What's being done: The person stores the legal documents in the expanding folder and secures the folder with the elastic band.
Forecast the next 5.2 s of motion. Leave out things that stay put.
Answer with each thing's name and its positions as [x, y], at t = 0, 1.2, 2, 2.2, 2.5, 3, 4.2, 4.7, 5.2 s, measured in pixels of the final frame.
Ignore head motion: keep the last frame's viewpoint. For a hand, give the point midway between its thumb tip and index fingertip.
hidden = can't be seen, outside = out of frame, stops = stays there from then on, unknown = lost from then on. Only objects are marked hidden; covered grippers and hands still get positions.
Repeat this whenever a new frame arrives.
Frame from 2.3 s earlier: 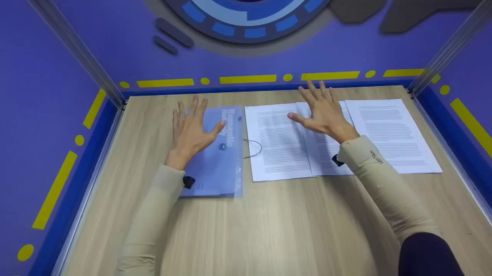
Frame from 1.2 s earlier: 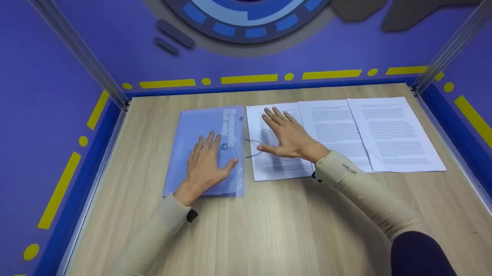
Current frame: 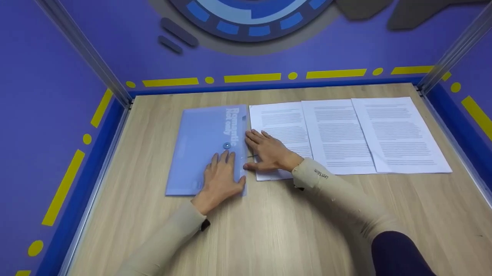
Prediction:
left hand: [241, 166] [234, 172] [218, 167] [214, 166] [206, 163] [194, 159] [203, 150] stops

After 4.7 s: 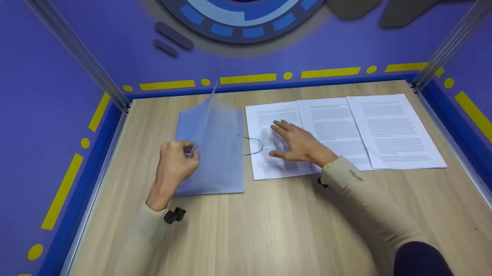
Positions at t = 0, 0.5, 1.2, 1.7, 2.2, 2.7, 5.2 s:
printed white document: [395, 130] [395, 130] [395, 130] [395, 130] [395, 130] [395, 130] [383, 117]
right hand: [273, 143] [307, 130] [353, 119] [381, 119] [409, 125] [416, 131] [416, 129]

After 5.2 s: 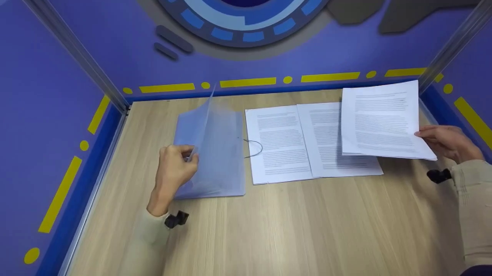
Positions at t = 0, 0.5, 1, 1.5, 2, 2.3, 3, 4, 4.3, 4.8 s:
printed white document: [383, 122] [369, 120] [350, 117] [323, 117] [293, 120] [277, 124] [253, 127] [235, 129] [231, 130] [226, 131]
right hand: [415, 134] [402, 131] [384, 126] [360, 123] [330, 123] [315, 124] [290, 122] [268, 122] [263, 123] [254, 123]

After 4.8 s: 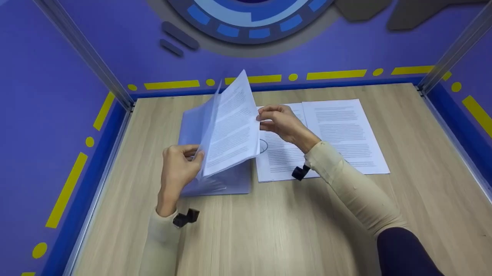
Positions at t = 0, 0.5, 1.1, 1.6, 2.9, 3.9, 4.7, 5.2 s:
printed white document: [231, 128] [229, 129] [223, 132] [220, 136] [216, 140] stops
right hand: [260, 120] [255, 120] [244, 129] [237, 133] [226, 136] [262, 127] [290, 124] [319, 121]

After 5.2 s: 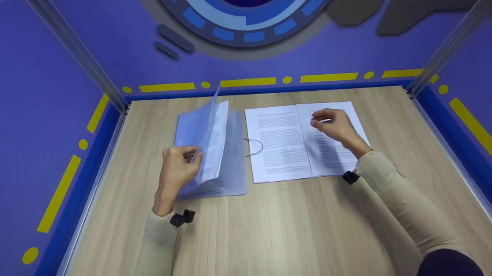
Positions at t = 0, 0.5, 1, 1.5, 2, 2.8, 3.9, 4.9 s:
printed white document: [337, 138] [337, 138] [337, 138] [337, 138] [337, 138] [336, 137] [337, 137] [327, 129]
right hand: [313, 122] [338, 124] [355, 128] [362, 135] [362, 136] [364, 135] [364, 139] [356, 133]

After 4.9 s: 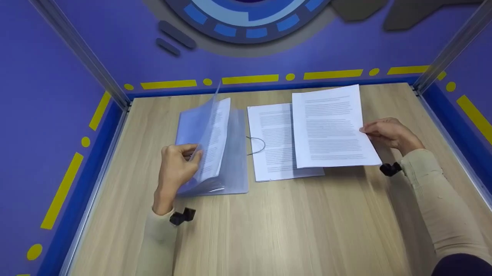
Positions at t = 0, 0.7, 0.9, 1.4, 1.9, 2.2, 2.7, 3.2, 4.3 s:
printed white document: [331, 128] [313, 126] [307, 126] [294, 126] [283, 128] [276, 129] [266, 131] [257, 132] [246, 134]
right hand: [361, 132] [343, 128] [338, 128] [326, 128] [315, 129] [309, 130] [300, 131] [292, 131] [276, 131]

